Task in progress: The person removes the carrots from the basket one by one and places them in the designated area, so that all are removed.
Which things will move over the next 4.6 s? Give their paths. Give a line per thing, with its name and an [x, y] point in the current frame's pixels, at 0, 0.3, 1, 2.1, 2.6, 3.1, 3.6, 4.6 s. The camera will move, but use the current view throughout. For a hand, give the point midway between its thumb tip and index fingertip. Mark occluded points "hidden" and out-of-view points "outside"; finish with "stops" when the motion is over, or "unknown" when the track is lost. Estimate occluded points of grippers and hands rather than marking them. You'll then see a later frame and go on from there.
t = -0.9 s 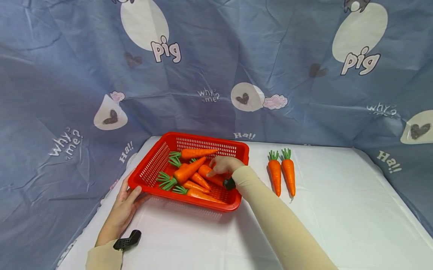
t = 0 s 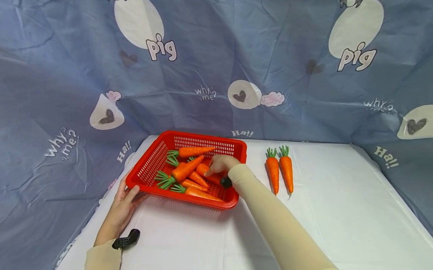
orange carrot with green top: [210, 174] [210, 174] [208, 171] [214, 167] [221, 163] [226, 159] [234, 153] [244, 152]
right hand: [203, 171] [203, 171] [201, 171] [208, 166] [215, 162] [219, 159] [225, 152] [236, 147]

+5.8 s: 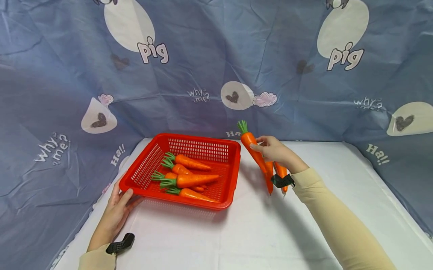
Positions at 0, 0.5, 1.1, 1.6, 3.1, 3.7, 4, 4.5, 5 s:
orange carrot with green top: [255, 151] [265, 151] [274, 154] [283, 157] [299, 172] [297, 174] stops
right hand: [247, 145] [259, 145] [267, 148] [277, 152] [294, 167] [292, 169] stops

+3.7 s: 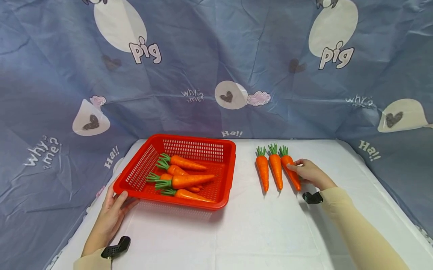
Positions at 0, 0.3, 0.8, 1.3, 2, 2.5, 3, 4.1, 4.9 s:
right hand: [286, 167] [286, 168] [285, 170] [284, 168] [284, 168] [284, 168] [286, 166] [261, 146] [229, 150]

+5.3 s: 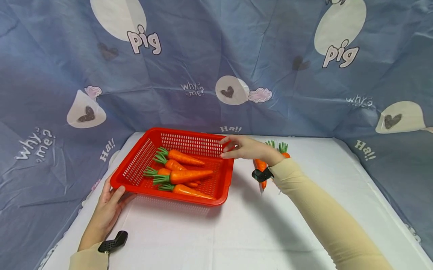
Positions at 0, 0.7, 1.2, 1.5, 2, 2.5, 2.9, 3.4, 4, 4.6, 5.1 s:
orange carrot with green top: [189, 175] [189, 175] [189, 175] [189, 175] [189, 175] [189, 175] [189, 175] [188, 177] [188, 178] [190, 172] [194, 167]
right hand: [216, 151] [197, 155] [184, 163] [181, 165] [176, 171] [175, 177] [176, 177] [176, 178] [176, 178] [179, 170] [183, 164]

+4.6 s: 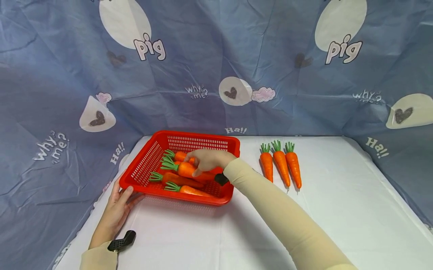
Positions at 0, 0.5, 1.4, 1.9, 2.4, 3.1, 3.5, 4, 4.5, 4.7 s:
orange carrot with green top: [195, 173] [199, 167] [207, 157] [210, 152] [213, 148] [228, 144] [238, 145] [249, 147] [261, 149] [266, 149]
right hand: [184, 170] [188, 164] [197, 153] [200, 147] [205, 141] [219, 137] [230, 138] [241, 140] [255, 141] [259, 142]

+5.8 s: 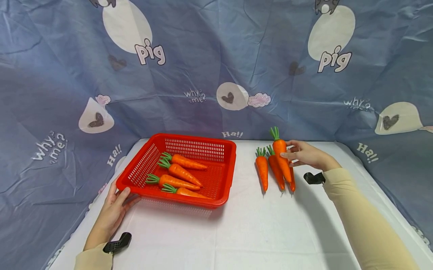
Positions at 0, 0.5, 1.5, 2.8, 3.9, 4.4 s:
orange carrot with green top: [282, 159] [290, 163] [301, 169] [303, 175] stops
right hand: [277, 150] [285, 155] [296, 161] [299, 167] [299, 164] [290, 151]

